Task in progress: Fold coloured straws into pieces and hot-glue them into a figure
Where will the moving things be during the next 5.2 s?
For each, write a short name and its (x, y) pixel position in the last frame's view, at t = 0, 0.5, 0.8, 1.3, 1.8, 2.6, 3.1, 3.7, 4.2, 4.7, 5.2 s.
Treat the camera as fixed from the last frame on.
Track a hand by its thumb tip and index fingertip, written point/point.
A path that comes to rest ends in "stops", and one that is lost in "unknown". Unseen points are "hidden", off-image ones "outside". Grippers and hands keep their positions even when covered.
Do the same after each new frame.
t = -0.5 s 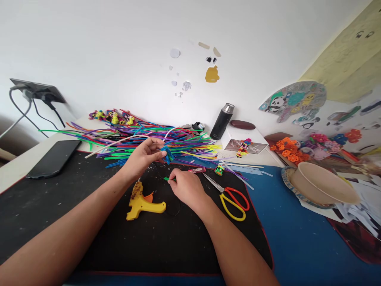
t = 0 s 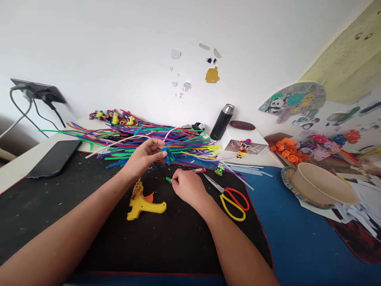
blue folded straw figure: (168, 154) (167, 153) (172, 160) (174, 162) (174, 164) (174, 167) (172, 161) (174, 163) (171, 160) (170, 161) (171, 166)
green folded straw piece: (169, 180) (178, 158) (178, 158) (176, 163) (177, 161) (175, 161) (175, 158) (174, 158) (173, 158) (171, 159) (172, 165)
left hand: (169, 153)/(164, 146) (169, 152)/(163, 146) (174, 158)/(169, 150) (176, 160)/(171, 152) (177, 162)/(172, 153) (178, 165)/(178, 157) (172, 156)/(171, 152) (174, 158)/(174, 156) (163, 144)/(163, 150) (161, 140)/(148, 157) (174, 158)/(173, 161)
right hand: (175, 180)/(174, 182) (180, 160)/(181, 164) (179, 158)/(182, 163) (177, 161)/(178, 165) (178, 161)/(180, 165) (177, 162)/(177, 168) (180, 156)/(180, 157) (175, 158)/(174, 163) (174, 159)/(175, 161) (174, 160)/(174, 163) (169, 165)/(172, 163)

